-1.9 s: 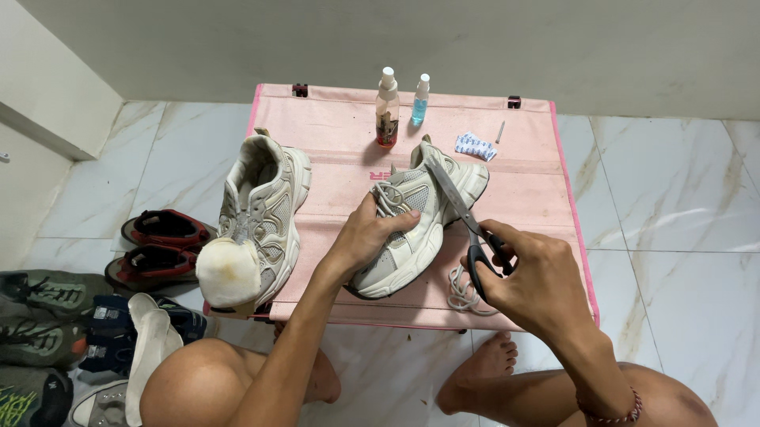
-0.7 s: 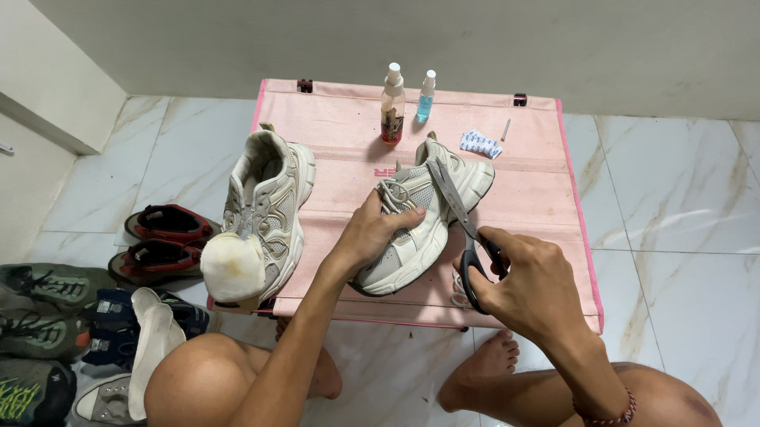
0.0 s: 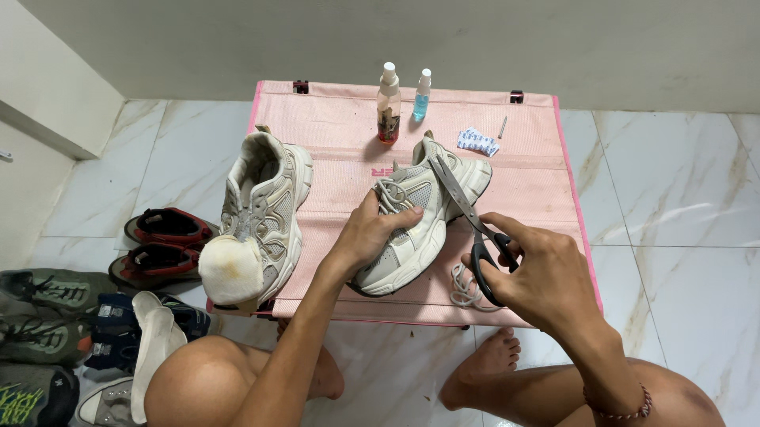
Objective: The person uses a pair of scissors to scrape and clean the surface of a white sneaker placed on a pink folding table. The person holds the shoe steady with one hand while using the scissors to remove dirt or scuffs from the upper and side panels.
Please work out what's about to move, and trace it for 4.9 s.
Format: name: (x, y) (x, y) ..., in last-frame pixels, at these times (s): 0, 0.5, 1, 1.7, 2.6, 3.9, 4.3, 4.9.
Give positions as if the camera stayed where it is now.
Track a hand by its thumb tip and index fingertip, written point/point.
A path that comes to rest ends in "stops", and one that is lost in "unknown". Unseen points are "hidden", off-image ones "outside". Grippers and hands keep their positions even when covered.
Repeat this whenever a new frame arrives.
black-handled scissors: (475, 223) (478, 217) (470, 228) (477, 226) (470, 230) (474, 225) (467, 231) (451, 236)
left hand: (434, 210)/(411, 196) (437, 207)/(411, 194) (435, 207)/(411, 194) (437, 205)/(413, 191) (413, 209)/(413, 184) (409, 204)/(415, 192) (434, 198)/(410, 188) (434, 200)/(410, 190)
right hand: (478, 264)/(481, 223) (484, 263)/(483, 222) (471, 275)/(485, 245) (485, 273)/(491, 243) (484, 275)/(489, 257) (463, 261)/(493, 252) (466, 272)/(480, 249) (459, 279)/(464, 256)

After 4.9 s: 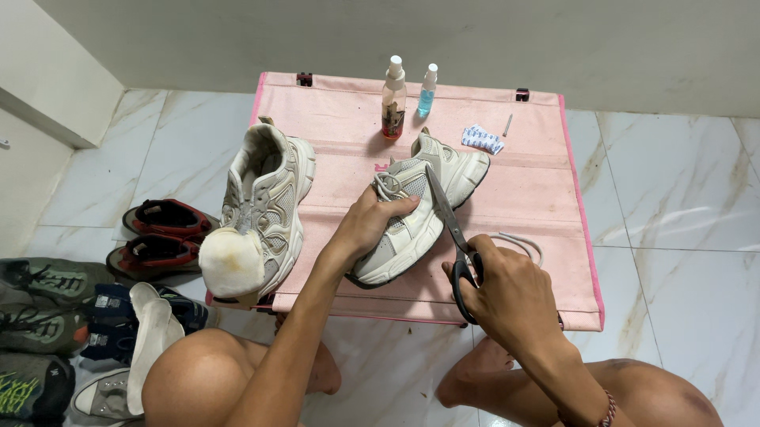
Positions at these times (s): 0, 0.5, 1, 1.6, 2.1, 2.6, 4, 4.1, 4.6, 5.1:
left hand: (441, 196)/(415, 186) (436, 196)/(410, 186) (440, 195)/(415, 186) (442, 196)/(418, 186) (442, 195)/(416, 186) (439, 196)/(414, 187) (416, 200)/(419, 193) stops
right hand: (462, 277)/(468, 254) (465, 280)/(468, 253) (466, 266)/(481, 248) (472, 277)/(482, 248) (473, 274)/(482, 246) (473, 281)/(479, 254) (469, 278)/(489, 273) (471, 279)/(489, 275) (463, 275)/(483, 276) (470, 275)/(487, 269)

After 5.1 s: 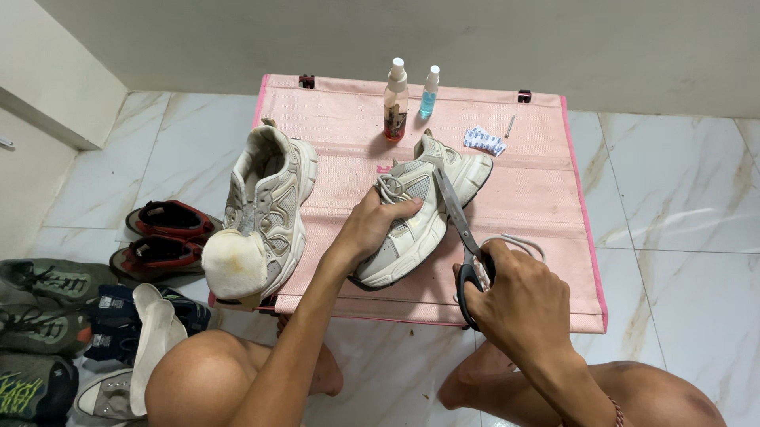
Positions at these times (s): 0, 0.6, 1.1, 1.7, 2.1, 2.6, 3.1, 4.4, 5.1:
black-handled scissors: (467, 238) (477, 219) (499, 218) (482, 211) (474, 220) (511, 206) (496, 213) (487, 227) (467, 227)
left hand: (419, 203)/(424, 200) (435, 204)/(410, 194) (423, 233)/(403, 191) (390, 208)/(380, 221) (413, 206)/(390, 206) (420, 209)/(390, 196) (401, 209)/(424, 173) (405, 203)/(410, 174) (407, 205)/(410, 172)
right hand: (472, 277)/(489, 271) (457, 248)/(478, 240) (461, 228)/(473, 236) (452, 218)/(461, 224) (445, 226)/(449, 221) (490, 237)/(507, 211) (515, 261)/(511, 227) (523, 253)/(503, 229) (486, 261)/(481, 227)

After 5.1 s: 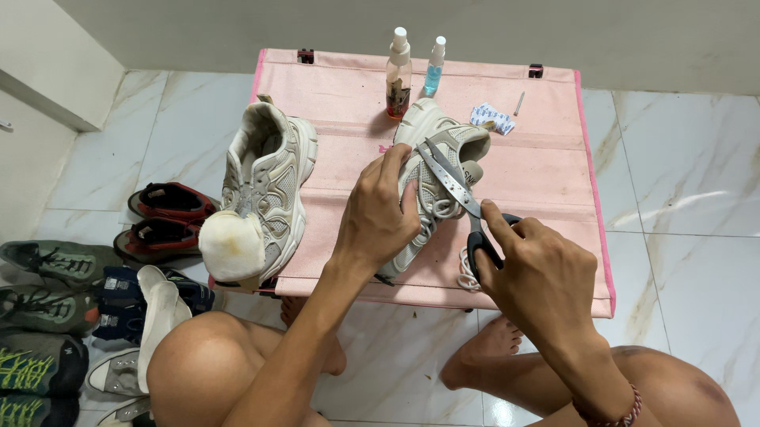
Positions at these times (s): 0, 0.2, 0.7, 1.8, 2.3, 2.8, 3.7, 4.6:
black-handled scissors: (471, 208) (476, 207) (475, 210) (471, 209) (480, 200) (488, 192) (483, 230) (464, 242)
white laced sneaker: (426, 189) (425, 188) (426, 188) (425, 188) (424, 189) (430, 189) (443, 198) (443, 200)
left hand: (410, 184)/(412, 149) (410, 184)/(412, 151) (409, 186)/(413, 151) (408, 187)/(412, 151) (409, 185)/(410, 151) (438, 243)/(424, 157) (441, 257)/(446, 162) (439, 257)/(444, 165)
right hand: (491, 243)/(486, 208) (499, 237)/(489, 207) (490, 252)/(485, 216) (483, 253)/(485, 216) (494, 239)/(489, 202) (470, 227)/(486, 211) (454, 268)/(492, 259) (464, 291)/(472, 278)

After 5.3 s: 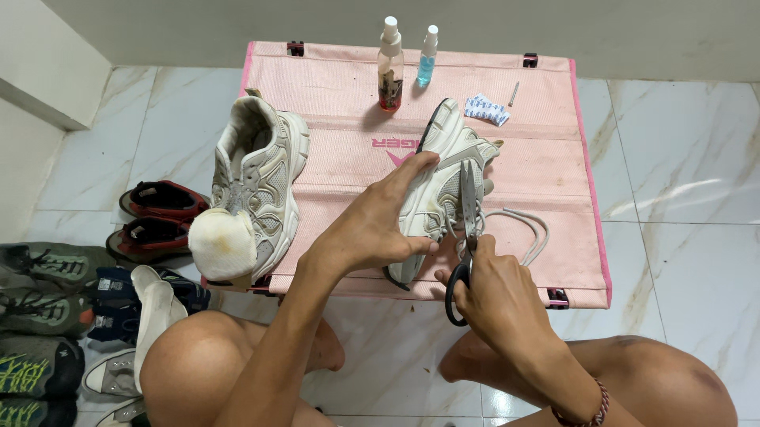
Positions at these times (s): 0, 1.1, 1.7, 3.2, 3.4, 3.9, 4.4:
black-handled scissors: (469, 231) (490, 216) (473, 222) (502, 203) (506, 198) (509, 201) (497, 199)
left hand: (435, 253)/(437, 158) (435, 253)/(425, 146) (433, 253)/(425, 149) (410, 240)/(408, 148) (411, 240)/(411, 152) stops
right hand: (469, 281)/(481, 267) (506, 265)/(511, 236) (487, 272)/(495, 255) (483, 233)/(503, 217) (477, 240)/(517, 223) (478, 239)/(520, 233) (481, 230)/(508, 225)

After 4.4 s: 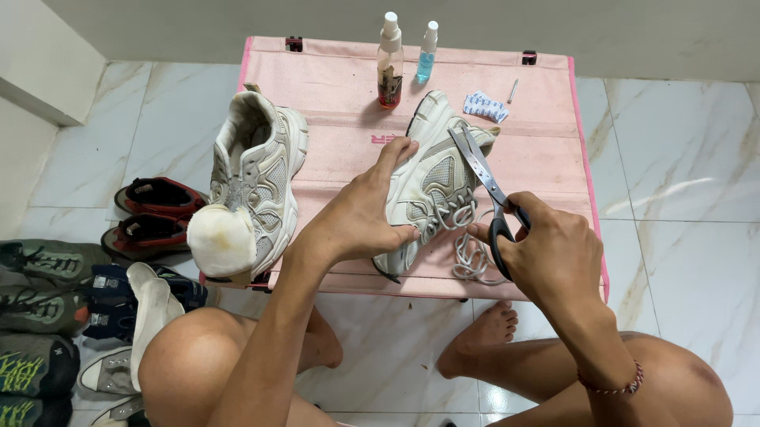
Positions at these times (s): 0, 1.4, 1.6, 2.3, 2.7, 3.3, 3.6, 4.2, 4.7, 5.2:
black-handled scissors: (496, 195) (500, 193) (500, 191) (506, 190) (515, 189) (508, 193) (522, 181) (524, 177) (501, 189) (500, 189)
right hand: (480, 226)/(507, 221) (470, 234)/(511, 214) (479, 227)/(509, 213) (478, 224)/(516, 211) (491, 220)/(519, 212) (488, 230)/(520, 220) (489, 210)/(521, 195) (491, 210)/(529, 192) (477, 219)/(508, 211) (488, 216)/(510, 210)

